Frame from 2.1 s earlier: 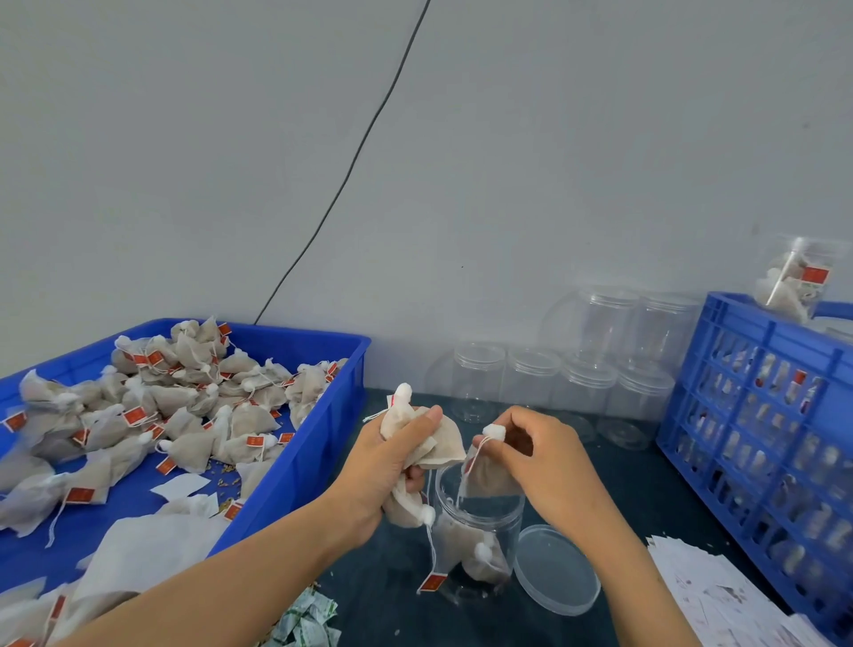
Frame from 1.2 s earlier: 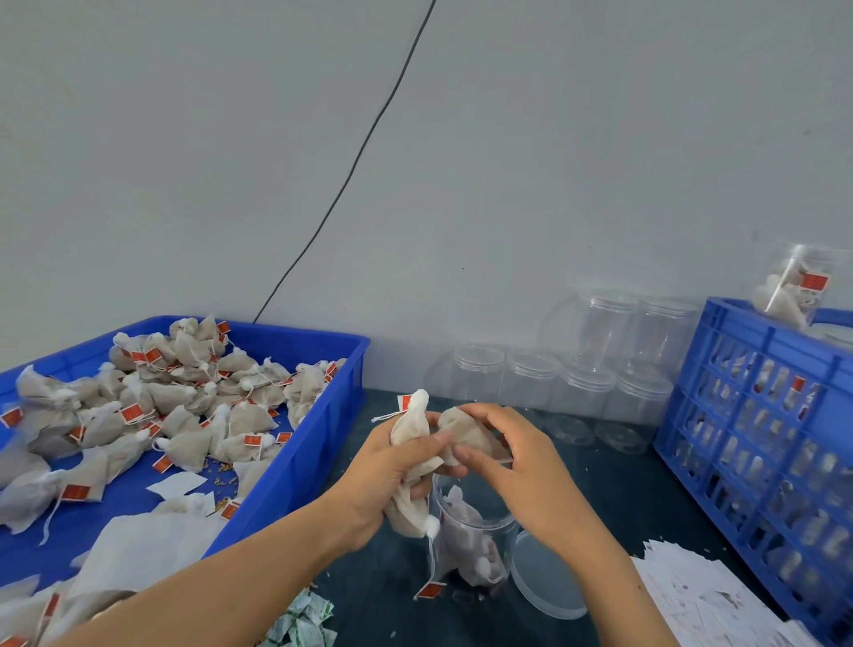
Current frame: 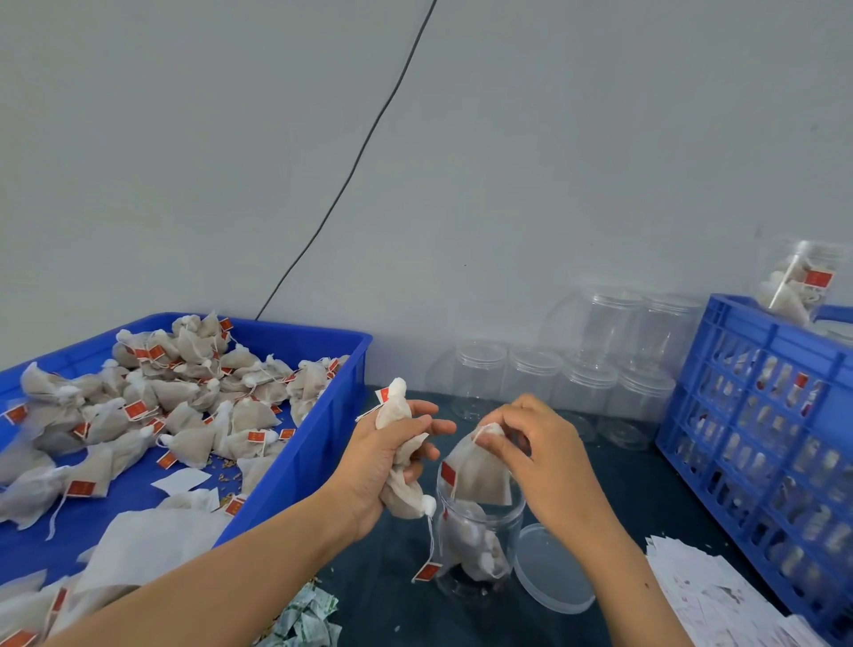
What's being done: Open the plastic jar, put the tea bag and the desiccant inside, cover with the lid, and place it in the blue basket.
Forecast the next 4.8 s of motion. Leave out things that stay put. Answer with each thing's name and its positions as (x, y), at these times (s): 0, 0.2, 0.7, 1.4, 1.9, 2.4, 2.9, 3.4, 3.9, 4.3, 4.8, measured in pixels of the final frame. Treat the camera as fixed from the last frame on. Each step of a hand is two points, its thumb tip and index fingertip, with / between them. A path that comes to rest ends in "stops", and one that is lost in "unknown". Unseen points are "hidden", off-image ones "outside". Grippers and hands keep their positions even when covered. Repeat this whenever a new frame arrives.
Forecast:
white tea bag with red tag: (482, 471) (473, 491) (481, 536) hidden hidden hidden hidden hidden hidden hidden hidden
white tea bag with red tag: (396, 419) (396, 419) (401, 418) (433, 429) (492, 449) (487, 474) (488, 510) (483, 528) (487, 513) stops
white tea bag with red tag: (404, 496) (404, 497) (407, 503) (400, 516) (314, 390) hidden hidden hidden hidden hidden hidden
small green and white desiccant packet: hidden hidden hidden hidden hidden hidden hidden hidden hidden (334, 628) (448, 439)
left hand: (428, 422)/(435, 411) (429, 421)/(436, 412) (433, 422)/(441, 421) (466, 450)/(458, 420) (295, 311)/(306, 311) (244, 385)/(274, 401) (416, 421)/(423, 425) (355, 480)/(378, 484) outside/(300, 611) (325, 629)/(332, 612) (449, 448)/(432, 445)
right hand: (474, 427)/(471, 433) (463, 450)/(455, 450) (470, 510)/(478, 504) (424, 406)/(433, 404) (492, 412)/(499, 415) (487, 430)/(493, 418) (489, 471)/(473, 477) (482, 487)/(462, 509) (578, 465)/(547, 459) (611, 560)/(581, 555) (577, 582)/(553, 583)

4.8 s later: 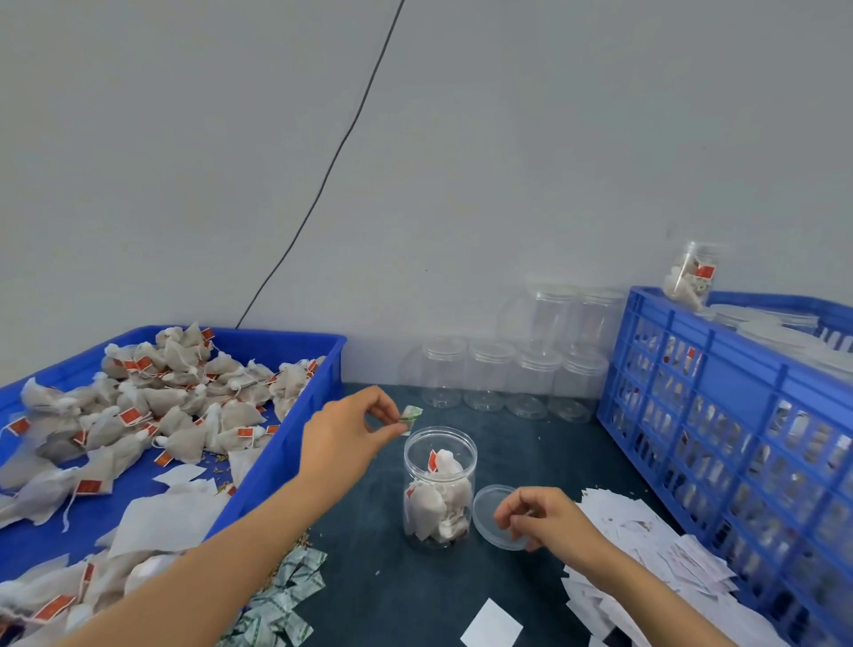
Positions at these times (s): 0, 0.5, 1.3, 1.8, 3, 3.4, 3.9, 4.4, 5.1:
clear plastic jar: (439, 487) (439, 487) (437, 488) (436, 492) (438, 488) (427, 460) (424, 444) (425, 409) (414, 428)
clear round jar lid: (500, 516) (500, 516) (500, 516) (500, 516) (498, 481) (482, 443) (443, 398) (467, 375) (432, 404)
small green and white desiccant packet: (411, 416) (427, 454) (427, 454) hidden hidden hidden hidden hidden hidden
white paper slip: (490, 626) (490, 626) (495, 474) (446, 492) (444, 476) hidden hidden hidden hidden
left hand: (412, 424)/(397, 421) (434, 468)/(414, 422) (448, 500)/(427, 439) (451, 503)/(429, 440) (456, 519)/(432, 447) (449, 485)/(417, 406) (458, 479)/(434, 388) (405, 398)/(429, 416) (391, 395)/(428, 437)
right hand: (521, 525)/(500, 525) (488, 579)/(474, 567) (493, 476)/(485, 460) (456, 453)/(434, 469) (491, 509)/(482, 416) (472, 474)/(462, 357) (410, 424)/(421, 360) (434, 378)/(452, 333) (421, 432)/(397, 358)

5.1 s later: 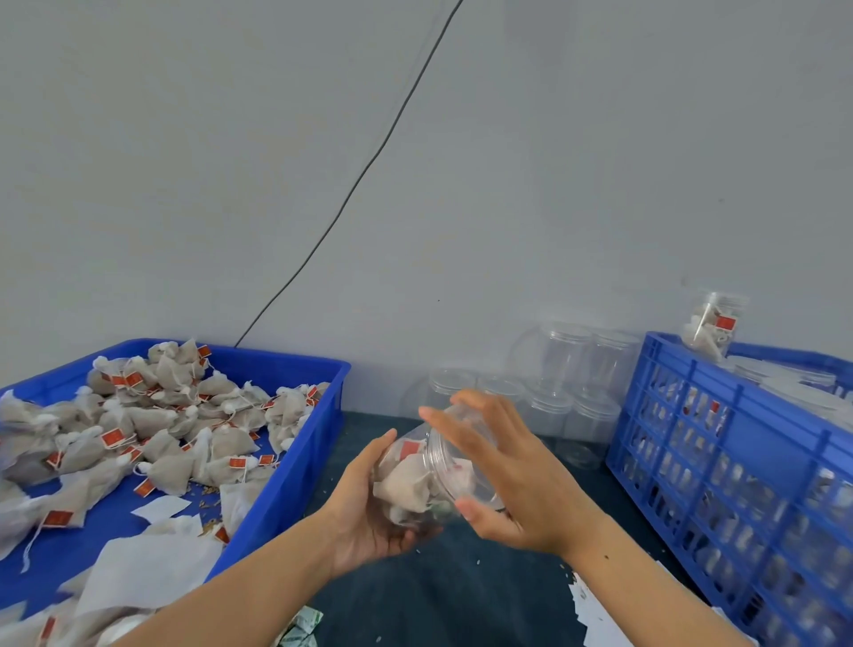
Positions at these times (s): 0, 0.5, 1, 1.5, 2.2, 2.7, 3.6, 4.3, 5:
clear plastic jar: (429, 474) (422, 490) (427, 497) (417, 447) (430, 464) (419, 453) (563, 373) (818, 320) outside
clear round jar lid: (467, 456) (462, 453) (458, 440) (453, 411) (473, 446) (454, 427) (603, 315) outside outside
left hand: (407, 435)/(442, 484) (408, 464)/(435, 522) (419, 465)/(448, 529) (383, 434)/(418, 464) (391, 442)/(421, 476) (388, 431)/(422, 464) (537, 364)/(614, 381) outside outside
right hand: (446, 484)/(425, 400) (452, 477)/(411, 409) (436, 452)/(406, 411) (435, 424)/(444, 363) (464, 399)/(443, 398) (436, 423)/(440, 388) (606, 332)/(631, 335) outside outside

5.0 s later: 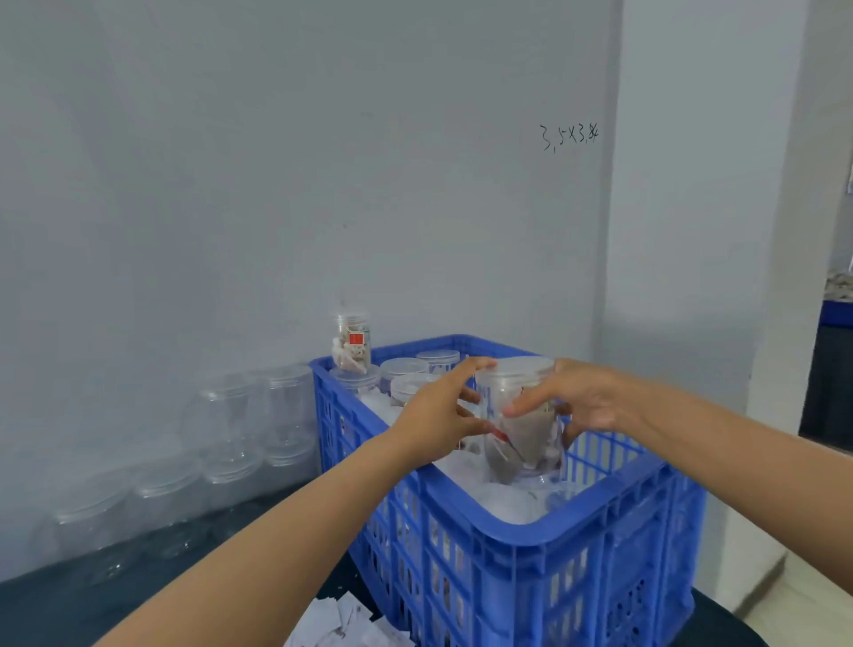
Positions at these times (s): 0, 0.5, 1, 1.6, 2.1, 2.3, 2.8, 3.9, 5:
clear plastic jar: (520, 420) (507, 460) (428, 395) (428, 395) (428, 395) (428, 395) (428, 395) hidden hidden
clear round jar lid: (516, 368) (506, 432) (431, 382) (431, 382) (431, 382) (431, 382) (431, 382) hidden hidden
clear plastic jar: (99, 536) (99, 536) (99, 536) (99, 536) (99, 536) (89, 529) (7, 609) outside outside
clear round jar lid: (91, 500) (91, 500) (91, 500) (91, 500) (91, 500) (90, 495) (27, 551) outside outside
left hand: (495, 424)/(497, 361) (449, 425)/(483, 424) (380, 408)/(413, 400) (131, 486)/(152, 459) (107, 541)/(34, 518) (114, 543)/(53, 516) (87, 607)/outside outside/(77, 645) outside
right hand: (506, 424)/(503, 395) (534, 494)/(499, 450) (448, 369)/(420, 357) (225, 452)/(220, 449) (122, 534)/(120, 518) (97, 550)/(117, 510) (42, 601)/(76, 549) outside/(76, 616) outside/(172, 590)

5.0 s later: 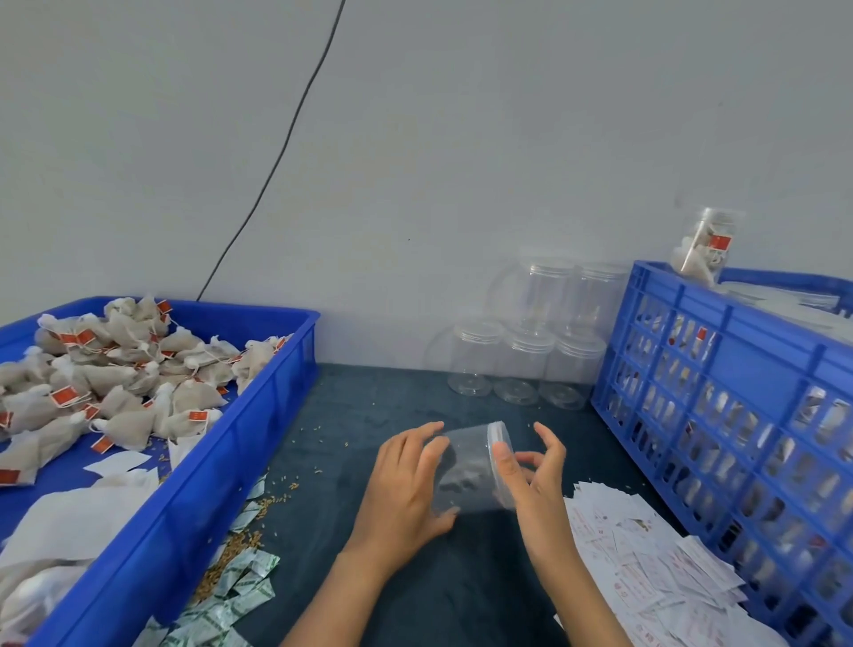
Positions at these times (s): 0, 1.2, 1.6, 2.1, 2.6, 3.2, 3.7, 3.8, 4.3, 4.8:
clear round jar lid: (503, 466) (506, 474) (508, 474) (503, 475) (500, 474) (505, 483) (499, 482) (498, 478) (500, 482) (504, 486)
right hand: (491, 438)/(526, 416) (500, 455)/(514, 416) (495, 465)/(524, 407) (494, 456)/(509, 416) (494, 464)/(502, 433) (493, 460)/(506, 420) (483, 522)/(482, 445) (474, 523)/(483, 439) (477, 508)/(500, 422) (482, 469)/(494, 442)

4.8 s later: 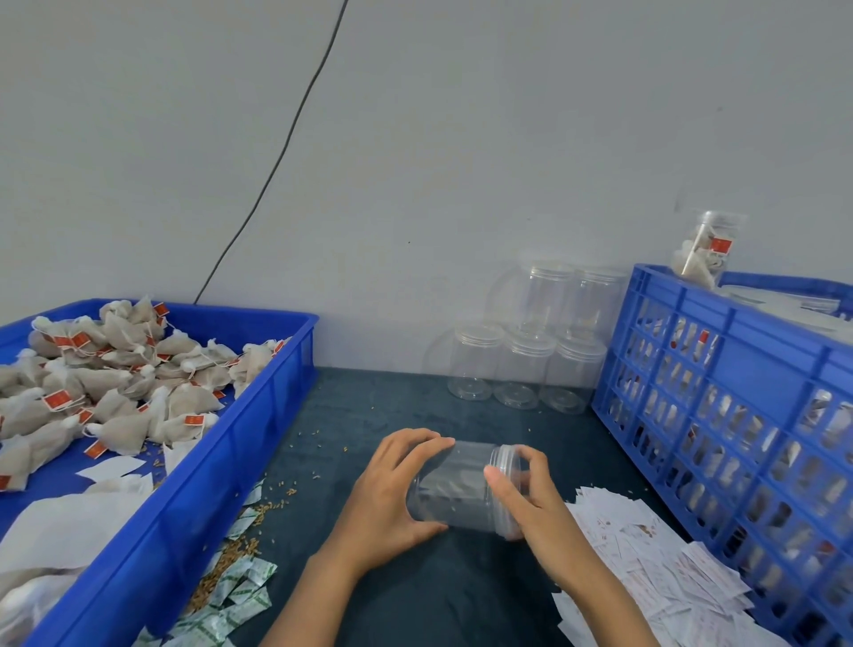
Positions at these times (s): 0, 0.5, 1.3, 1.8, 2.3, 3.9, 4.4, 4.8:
clear plastic jar: (457, 487) (408, 447) (405, 470) (406, 458) stops
clear round jar lid: (508, 491) (508, 473) (471, 510) stops
bunch of white tea bags: hidden hidden hidden hidden hidden (129, 371) (66, 310) (183, 340)
white tea bag with red tag: hidden hidden hidden hidden hidden (182, 364) (180, 322) (331, 355)
left hand: (449, 519)/(452, 441) (432, 492)/(387, 423) (415, 526)/(400, 450) (316, 425)/(338, 393) (144, 410)/(153, 406) (136, 376)/(131, 364) (74, 284)/(71, 291) (179, 314)/(186, 319)
right hand: (484, 474)/(495, 446) (470, 504)/(512, 441) (451, 528)/(488, 514) (460, 393)/(440, 385) (230, 394)/(189, 380) (182, 390)/(177, 373) (170, 300)/(179, 309) (323, 344)/(334, 320)

